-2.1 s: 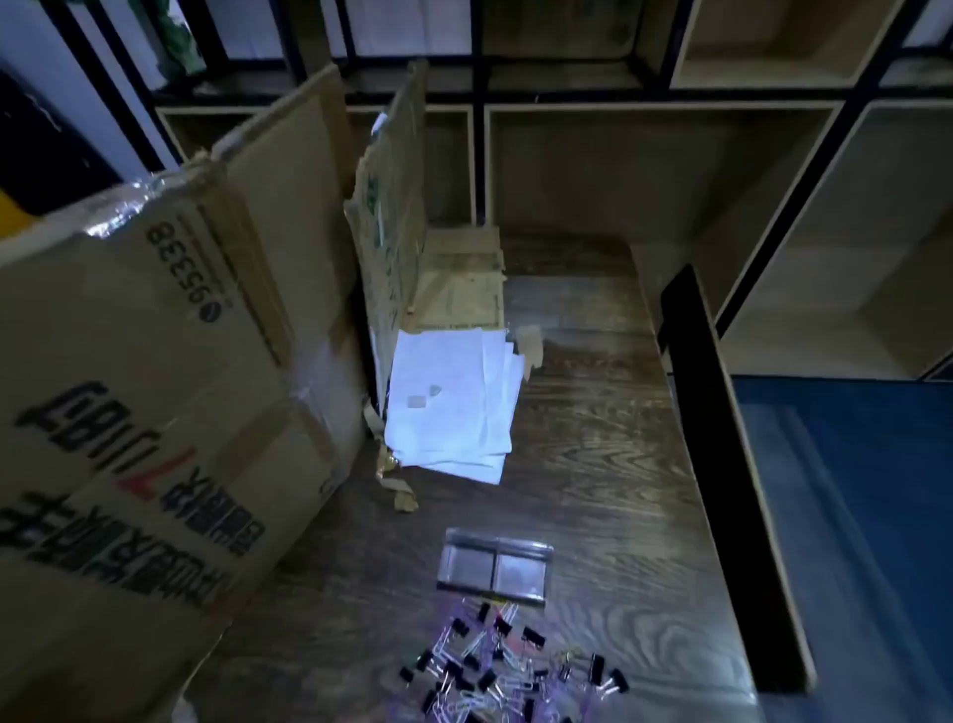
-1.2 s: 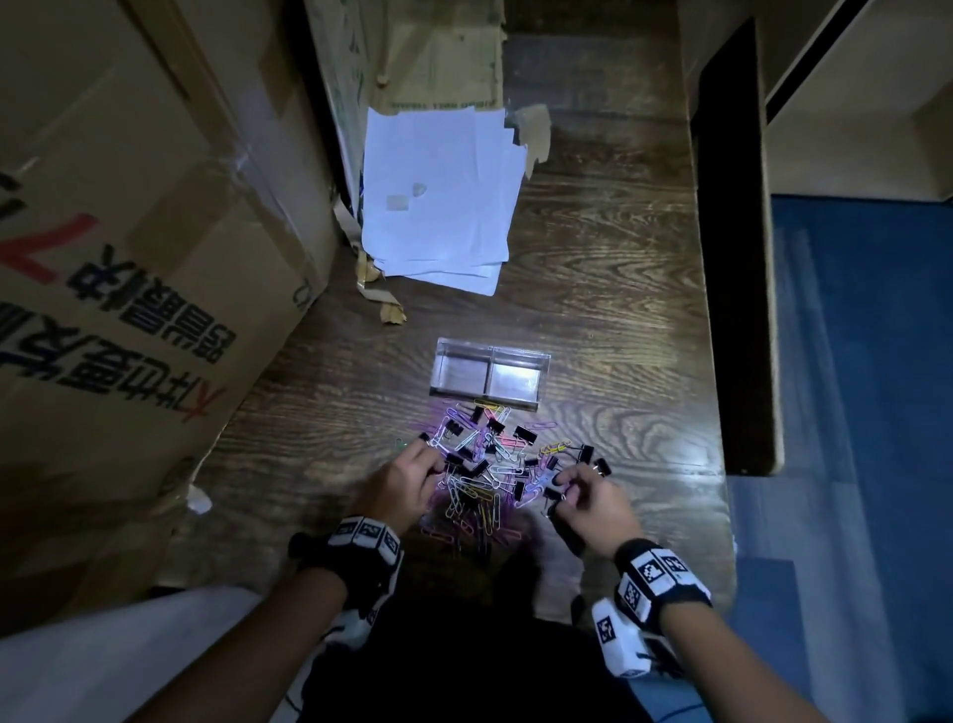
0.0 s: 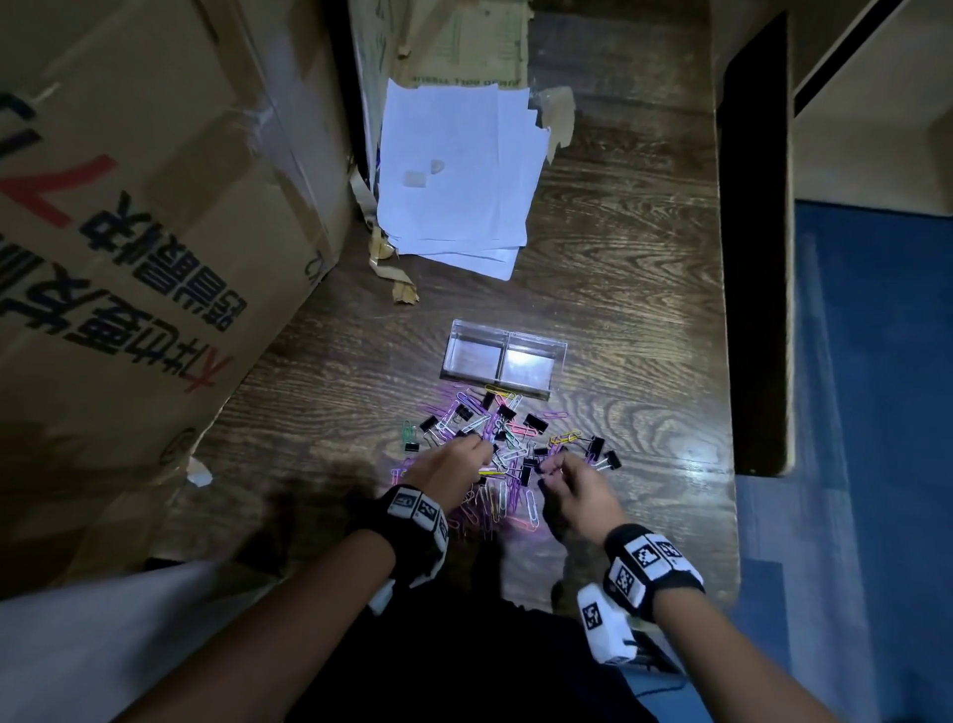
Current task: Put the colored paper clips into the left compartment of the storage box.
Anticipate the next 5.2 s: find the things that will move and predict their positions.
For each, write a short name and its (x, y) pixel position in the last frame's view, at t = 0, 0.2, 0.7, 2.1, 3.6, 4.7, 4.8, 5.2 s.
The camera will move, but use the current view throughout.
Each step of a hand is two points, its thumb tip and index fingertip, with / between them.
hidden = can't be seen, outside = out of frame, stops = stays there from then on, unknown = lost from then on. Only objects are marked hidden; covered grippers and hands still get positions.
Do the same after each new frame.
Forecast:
bunch of colored paper clips: hidden hidden (461, 446) (424, 469) (428, 443) (473, 349) (478, 343) (470, 362)
left hand: (470, 478)/(484, 467) (480, 480)/(477, 469) (455, 460)/(467, 441) (426, 491)/(428, 472) (425, 441)/(433, 442) (459, 320)/(472, 329) (463, 318)/(473, 328) (419, 397)/(434, 397)
right hand: (550, 481)/(544, 479) (555, 478)/(547, 480) (543, 500)/(547, 505) (533, 479)/(549, 482) (532, 491)/(537, 495) (487, 333)/(481, 344) (483, 332)/(476, 346) (500, 366)/(488, 356)

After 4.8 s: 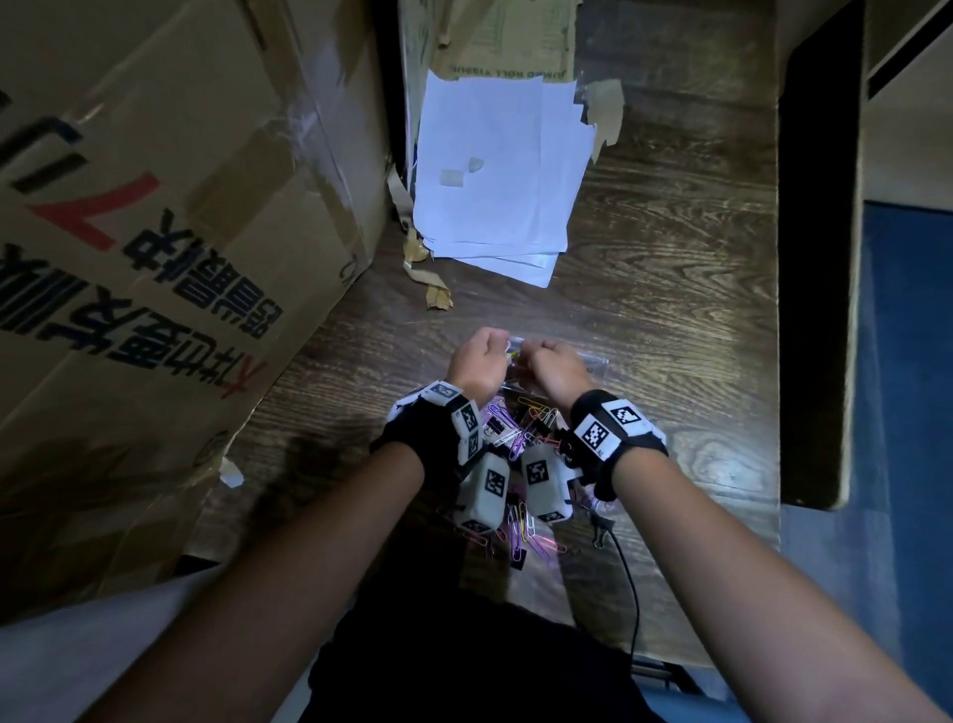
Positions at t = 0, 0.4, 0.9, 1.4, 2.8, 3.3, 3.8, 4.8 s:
bunch of colored paper clips: (512, 353) (504, 371) stops
bunch of pink and purple paper clips: hidden hidden hidden hidden (463, 424) (440, 420) hidden hidden
left hand: (500, 331)/(510, 340) (453, 411)/(467, 411) (444, 501)/(464, 460) (466, 451)/(491, 404) (453, 422)/(465, 421) (440, 403)/(447, 419) (481, 449)/(476, 443) (453, 411)/(452, 424)
right hand: (521, 345)/(512, 360) (538, 383)/(525, 372) (559, 416)/(530, 391) (548, 437)/(528, 407) (552, 419)/(550, 425) (555, 426)/(547, 423) (550, 427)/(545, 430) (554, 427)/(539, 430)

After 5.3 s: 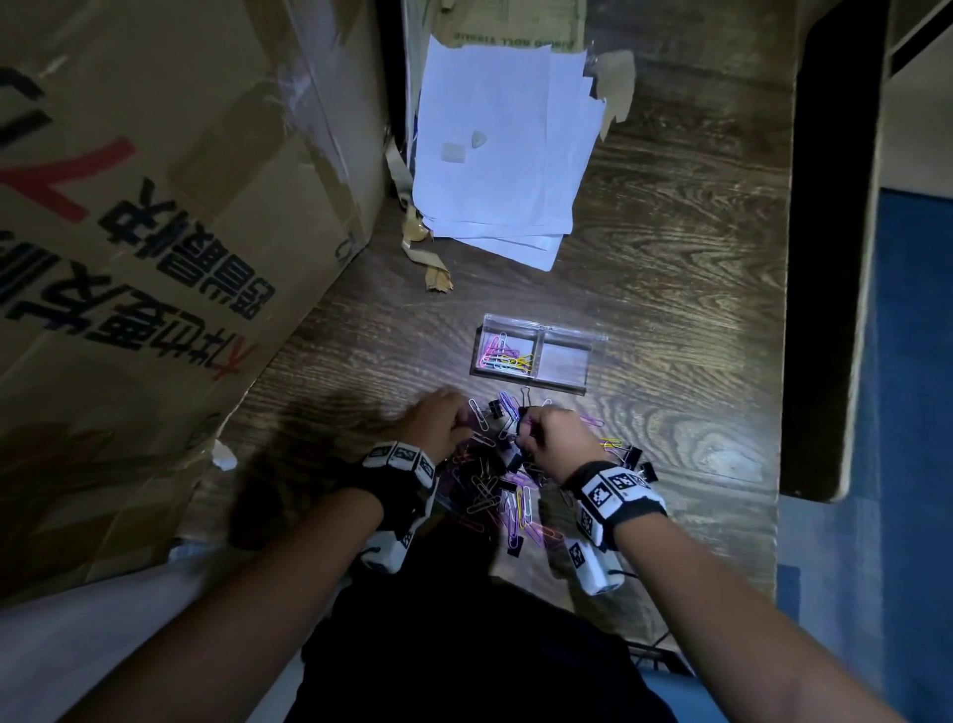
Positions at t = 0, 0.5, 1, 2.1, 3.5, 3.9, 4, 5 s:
bunch of pink and purple paper clips: hidden (451, 417) hidden (512, 341) (506, 352) stops
bunch of pink paper clips: (558, 417) (563, 421) (565, 406) (523, 343) (510, 351) hidden hidden hidden
bunch of purple paper clips: hidden hidden hidden hidden hidden (591, 416) (588, 419) (560, 410)
left hand: (465, 433)/(462, 423) (454, 425)/(460, 412) (466, 403)/(457, 409) (511, 322)/(503, 360) (508, 413)/(521, 406) (489, 417)/(494, 410) (485, 409)/(497, 391) (464, 441)/(460, 433)
right hand: (528, 435)/(527, 438) (547, 435)/(557, 431) (548, 413)/(546, 407) (522, 340)/(518, 347) (544, 419)/(540, 426) (589, 425)/(590, 424) (592, 424)/(588, 426) (526, 423)/(530, 423)

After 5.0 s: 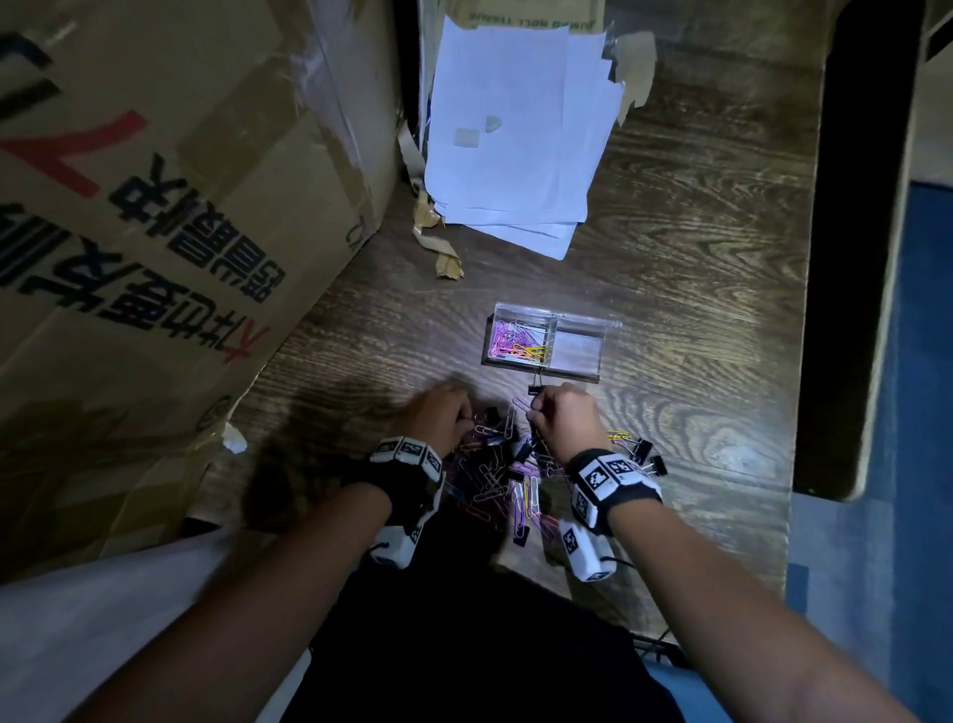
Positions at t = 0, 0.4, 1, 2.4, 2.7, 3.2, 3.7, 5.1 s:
bunch of purple paper clips: hidden (446, 404) (457, 410) (501, 339) (520, 339) (520, 339) hidden hidden
bunch of purple paper clips: (569, 400) (558, 396) hidden (549, 346) (530, 341) hidden hidden hidden
left hand: (472, 429)/(467, 422) (455, 407)/(447, 406) (474, 391)/(481, 408) (509, 338)/(504, 344) (509, 338)/(513, 336) (477, 449)/(474, 442) (476, 443)/(466, 434) (452, 413)/(465, 409)
right hand: (534, 413)/(539, 413) (546, 412)/(560, 417) (540, 408)/(536, 422) (534, 347)/(536, 351) (541, 345)/(533, 330) (554, 443)/(558, 434) (567, 427)/(562, 416) (572, 428)/(584, 431)

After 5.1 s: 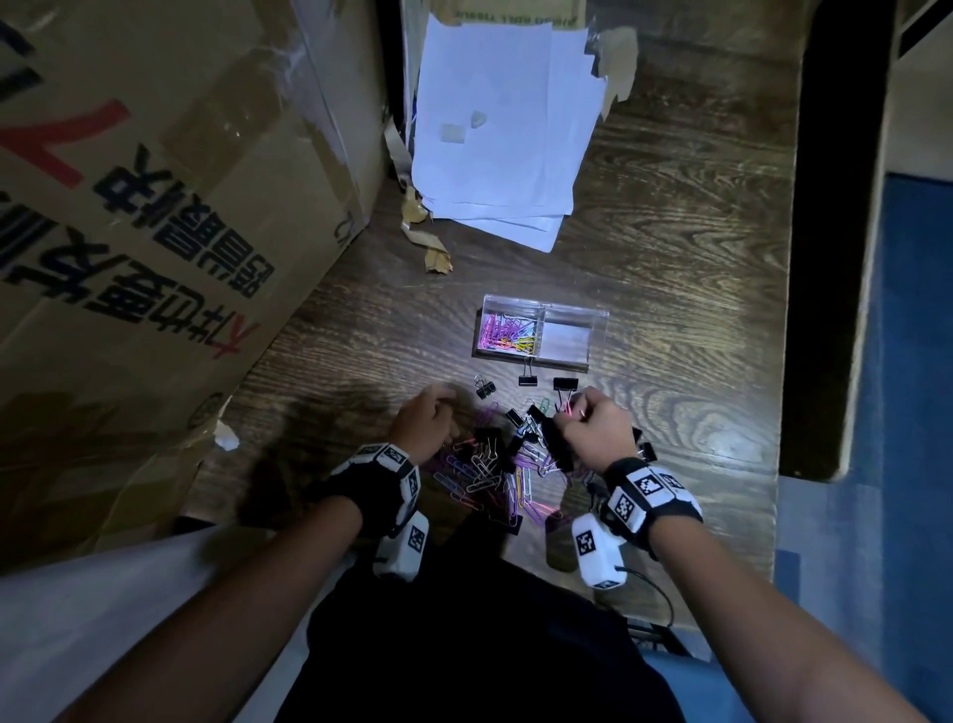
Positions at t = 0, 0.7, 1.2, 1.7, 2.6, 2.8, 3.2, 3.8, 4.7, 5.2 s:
left hand: (444, 405)/(456, 402) (478, 393)/(474, 411) (476, 428)/(477, 419) (469, 407)/(470, 402) (486, 427)/(472, 428) (485, 370)/(484, 399) (491, 298)/(512, 312) (458, 493)/(467, 450) (449, 410)/(448, 399) (456, 474)/(450, 462)
right hand: (563, 417)/(574, 419) (538, 430)/(548, 412) (553, 427)/(551, 424) (573, 405)/(553, 414) (548, 430)/(553, 432) (562, 413)/(563, 423) (527, 325)/(515, 328) (557, 446)/(564, 443) (558, 436)/(549, 441) (532, 478)/(534, 471)

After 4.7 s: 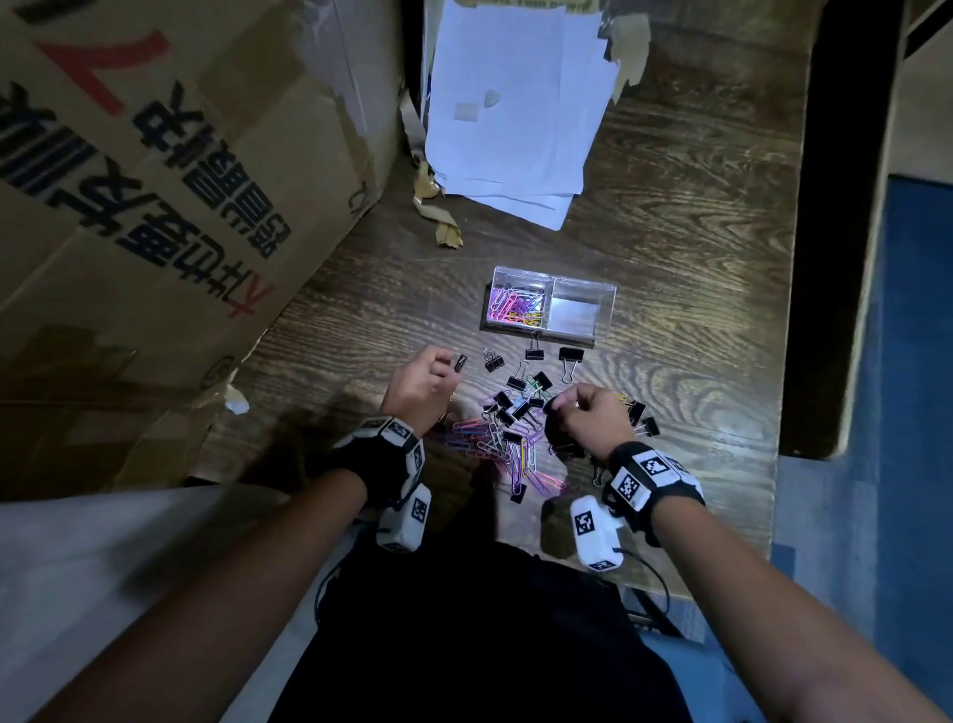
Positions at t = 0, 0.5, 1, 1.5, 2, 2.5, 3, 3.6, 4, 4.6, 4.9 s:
black binder clip: hidden (442, 379) (442, 379) (442, 379) (442, 379) (442, 379) (451, 358) stops
left hand: (457, 377)/(456, 367) (462, 443)/(457, 430) (454, 414)/(451, 419) (504, 332)/(503, 349) (426, 427)/(428, 416) (445, 434)/(437, 424) (440, 381)/(449, 360) (430, 407)/(433, 406) (457, 443)/(452, 432) (426, 412)/(437, 412) (415, 374)/(427, 374)
right hand: (564, 407)/(555, 411) (537, 448)/(539, 441) (566, 416)/(553, 404) (538, 328)/(526, 331) (525, 369)/(510, 368) (516, 413)/(515, 406) (604, 360)/(595, 353) (506, 441)/(507, 431) (503, 404)/(500, 400) (542, 391)/(522, 383) (537, 397)/(520, 396)

